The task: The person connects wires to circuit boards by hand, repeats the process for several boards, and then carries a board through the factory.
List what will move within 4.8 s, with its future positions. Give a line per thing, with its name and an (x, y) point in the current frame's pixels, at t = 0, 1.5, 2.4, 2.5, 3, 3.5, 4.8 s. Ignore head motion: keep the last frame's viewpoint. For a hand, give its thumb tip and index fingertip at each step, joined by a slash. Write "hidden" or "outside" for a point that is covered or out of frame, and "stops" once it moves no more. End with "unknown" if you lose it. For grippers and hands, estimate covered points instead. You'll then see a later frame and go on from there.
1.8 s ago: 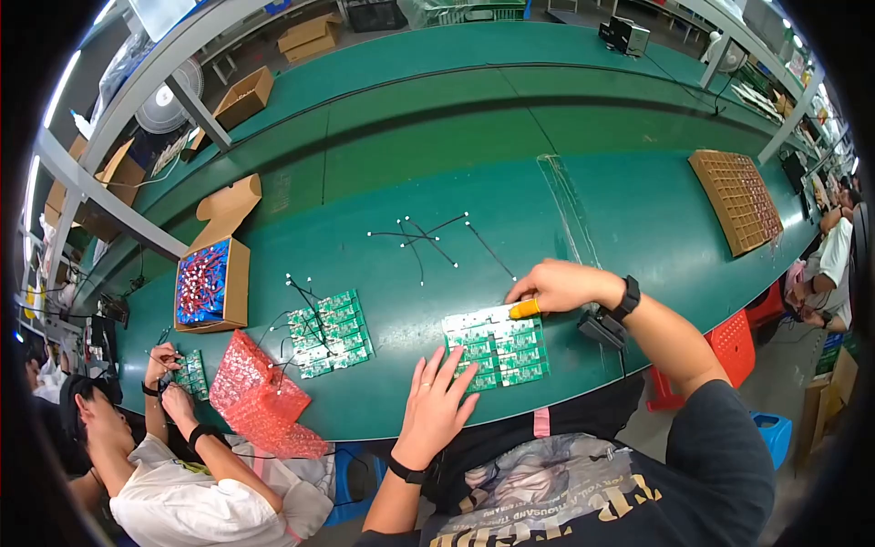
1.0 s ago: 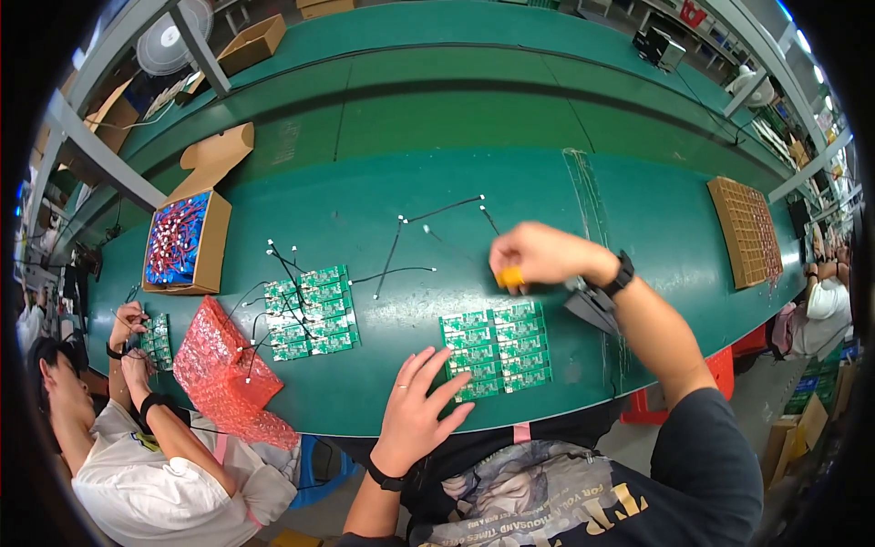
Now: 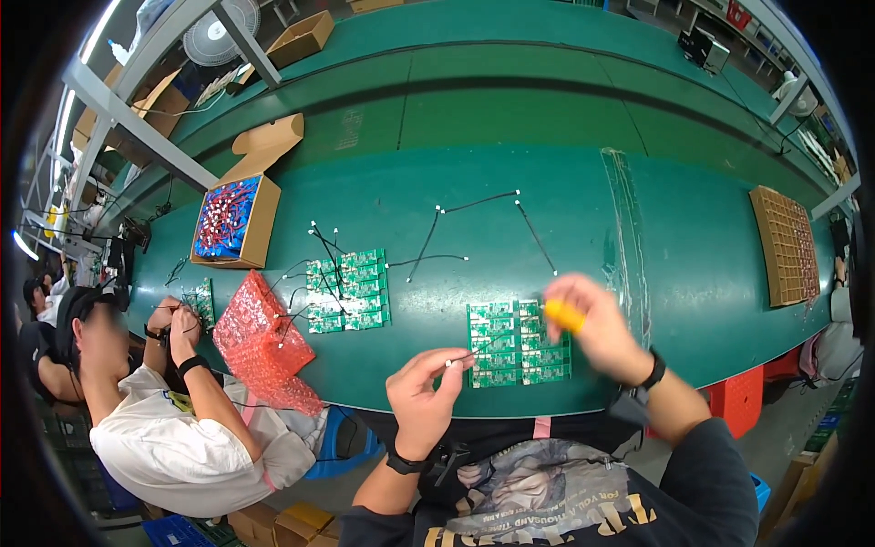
black wire with white connectors: (489, 351) (516, 344) (505, 277) (499, 282) (497, 288) (494, 308) (480, 298)
left hand: (455, 365)/(463, 355) (476, 370)/(492, 367) (508, 401)/(507, 361) (511, 399)/(509, 359) stops
right hand: (546, 313)/(540, 295) (508, 365)/(491, 350) (505, 302)/(493, 295) (505, 304)/(493, 297) (512, 307)/(497, 298) (511, 309)/(495, 300) (537, 293)/(521, 274)

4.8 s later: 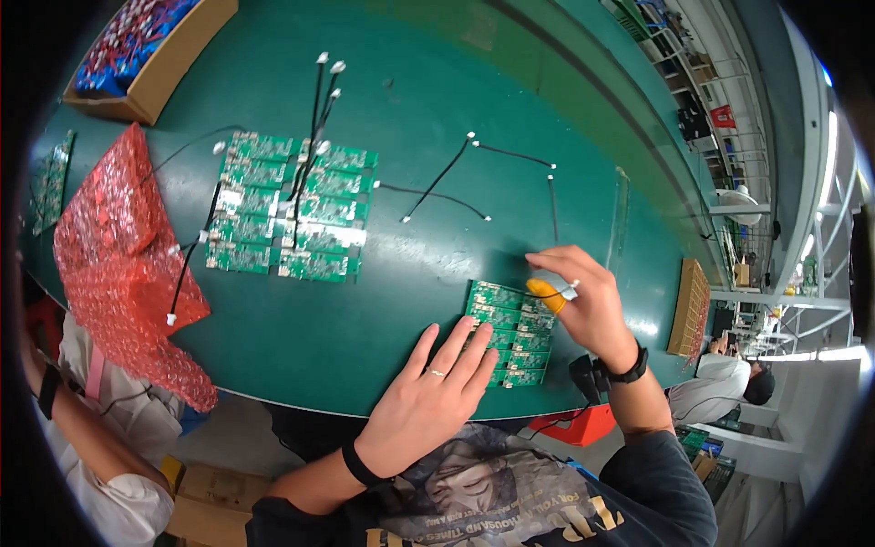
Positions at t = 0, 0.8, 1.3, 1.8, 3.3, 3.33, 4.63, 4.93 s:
black wire with white connectors: (515, 153) (510, 146) (608, 203) (618, 282) (517, 346) (519, 344) (469, 344) (461, 350)
right hand: (537, 286)/(531, 261) (553, 172)/(538, 154) (576, 231)/(568, 225) (559, 302)/(555, 292) (491, 324)/(496, 319) (493, 324)/(497, 318) (491, 336)/(479, 316) (488, 336)/(479, 316)

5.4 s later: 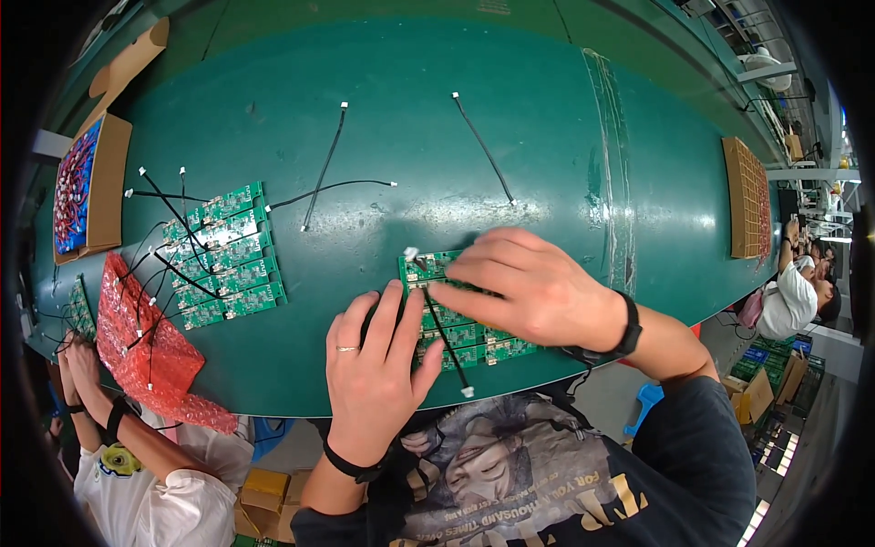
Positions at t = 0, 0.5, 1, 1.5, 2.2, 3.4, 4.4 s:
black wire with white connectors: (446, 342) (430, 337) (420, 333) (416, 328) (430, 326) (462, 314) (462, 314)
left hand: (426, 340)/(413, 295) (397, 315)/(381, 282) (402, 292)/(387, 264) (402, 293)/(387, 261) (399, 271)/(392, 264) (419, 372)/(419, 349) (473, 381)/(466, 370)
right hand: (476, 309)/(449, 296) (469, 280)/(461, 261) (440, 284)/(440, 271) (440, 283)/(437, 273) (440, 260)/(435, 249) (495, 124)/(494, 112) (502, 387)/(475, 385)

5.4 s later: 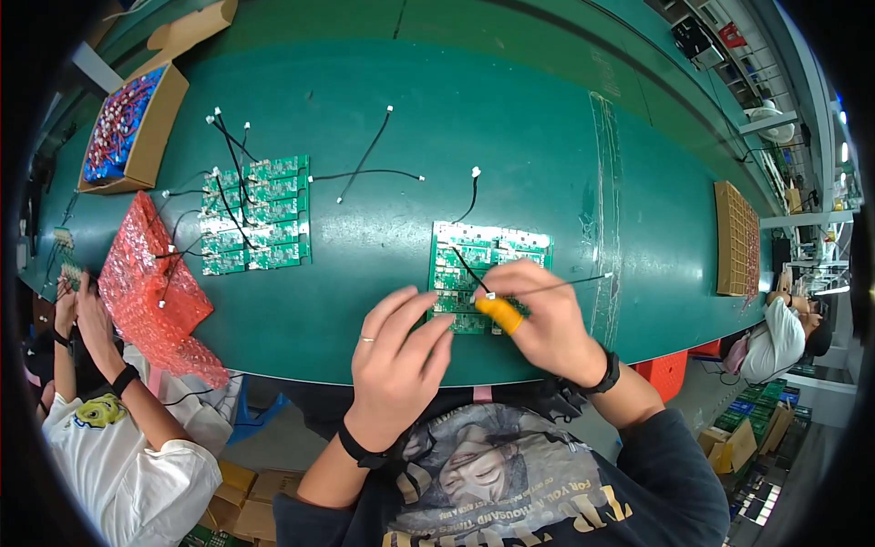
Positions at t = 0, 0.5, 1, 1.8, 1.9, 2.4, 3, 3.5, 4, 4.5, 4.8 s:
black wire with white connectors: (547, 287) (511, 267) (510, 284) (488, 293) (486, 292) hidden hidden hidden hidden hidden hidden
black wire with white connectors: (366, 155) (366, 155) (366, 155) (366, 155) (366, 155) (366, 155) (477, 62) (470, 363) (471, 341) (503, 328) (489, 371)
left hand: (446, 338)/(445, 319) (458, 349)/(464, 321) (459, 351)/(465, 323) (458, 353)/(464, 319) (458, 353)/(462, 318) (456, 346)/(461, 324) (460, 335)/(465, 312) (465, 366)/(473, 345) (421, 360)/(428, 351) (446, 370)/(457, 361) (464, 378)/(470, 361)
right hand: (483, 309)/(479, 292) (479, 278)/(466, 261) (476, 282)/(463, 264) (480, 281)/(461, 264) (483, 280)/(463, 265) (440, 140)/(422, 126) (504, 91)/(495, 84) (496, 349)/(489, 340) (514, 330)/(508, 304) (511, 326)/(499, 310) (492, 352)/(487, 342)

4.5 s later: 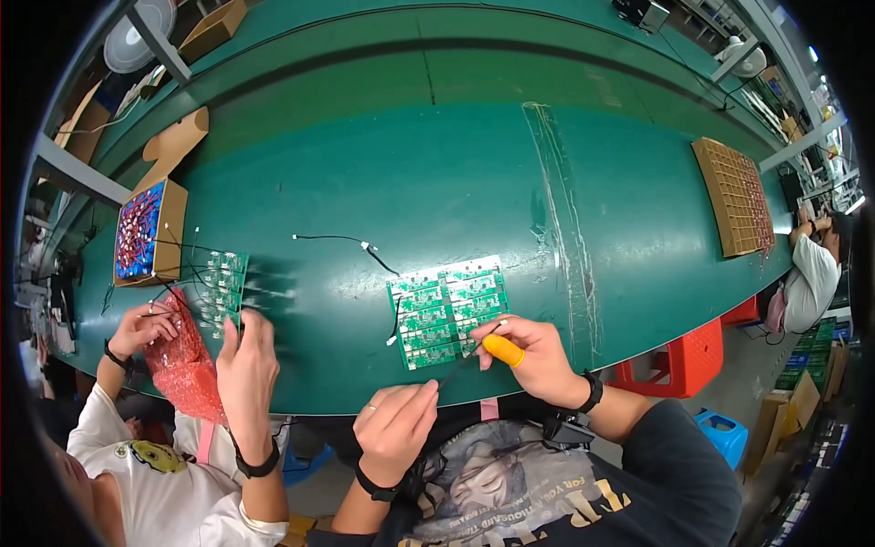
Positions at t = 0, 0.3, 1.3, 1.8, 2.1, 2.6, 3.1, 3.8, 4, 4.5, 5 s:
black wire with white connectors: (468, 350) (459, 390) (445, 361) (453, 329) (445, 317) (434, 322) (441, 328) hidden hidden hidden hidden
black wire with white connectors: (335, 237) (335, 237) (335, 237) (335, 237) (335, 237) (335, 237) (335, 237) (335, 237) (347, 232) (347, 358) (463, 352)
left hand: (429, 394)/(432, 384) (443, 399)/(441, 383) (447, 420)/(448, 406) (435, 398)/(431, 377) (437, 382)/(431, 361) (437, 382)/(435, 362) (437, 384)/(436, 364) (353, 274)/(354, 255) (371, 245)/(373, 237) (335, 370)/(329, 362) (405, 369)/(411, 360)
right hand: (481, 347)/(468, 334) (465, 372)/(459, 364) (459, 415)/(449, 409) (454, 372)/(450, 364) (445, 336)/(438, 329) (448, 339)/(432, 329) (450, 343)/(433, 330) (500, 348)/(491, 291) (492, 341)/(486, 281) (467, 360)/(455, 313) (438, 363)/(421, 352)

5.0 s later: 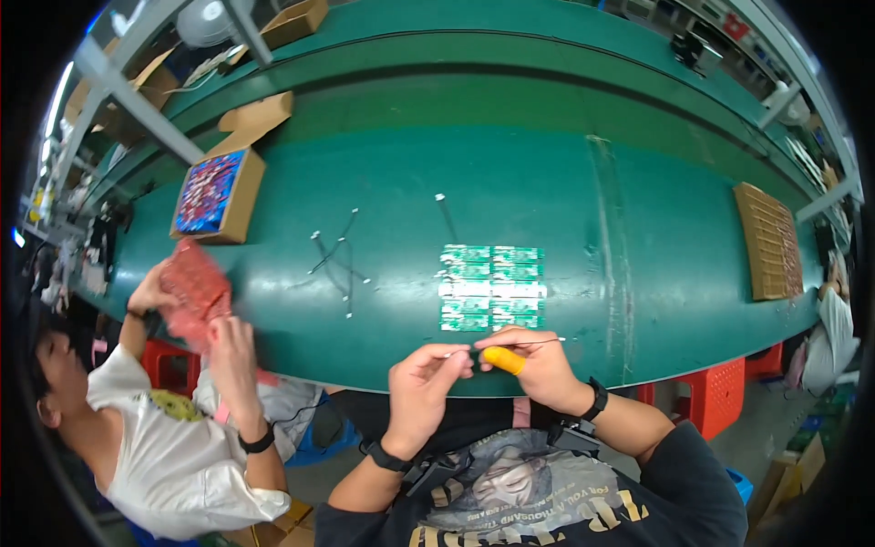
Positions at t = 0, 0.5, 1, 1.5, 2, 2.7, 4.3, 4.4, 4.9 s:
black wire with white connectors: (509, 346) (492, 333) (488, 341) hidden hidden (512, 356) (482, 344) (479, 347) (466, 322)
left hand: (452, 358)/(458, 351) (451, 371)/(455, 364) (447, 383)/(452, 367) (448, 372)/(447, 363) (457, 368)/(458, 361) (461, 369)/(457, 362) (465, 367)/(461, 342) (464, 365)/(459, 341) (440, 360)/(435, 339)
right hand: (483, 356)/(468, 344) (498, 334)/(489, 332) (500, 328)/(491, 329) (489, 376)/(479, 368) (491, 374)/(483, 358) (480, 372)/(470, 361) (484, 336)/(464, 317) (488, 339)/(463, 316) (542, 313)/(540, 269)

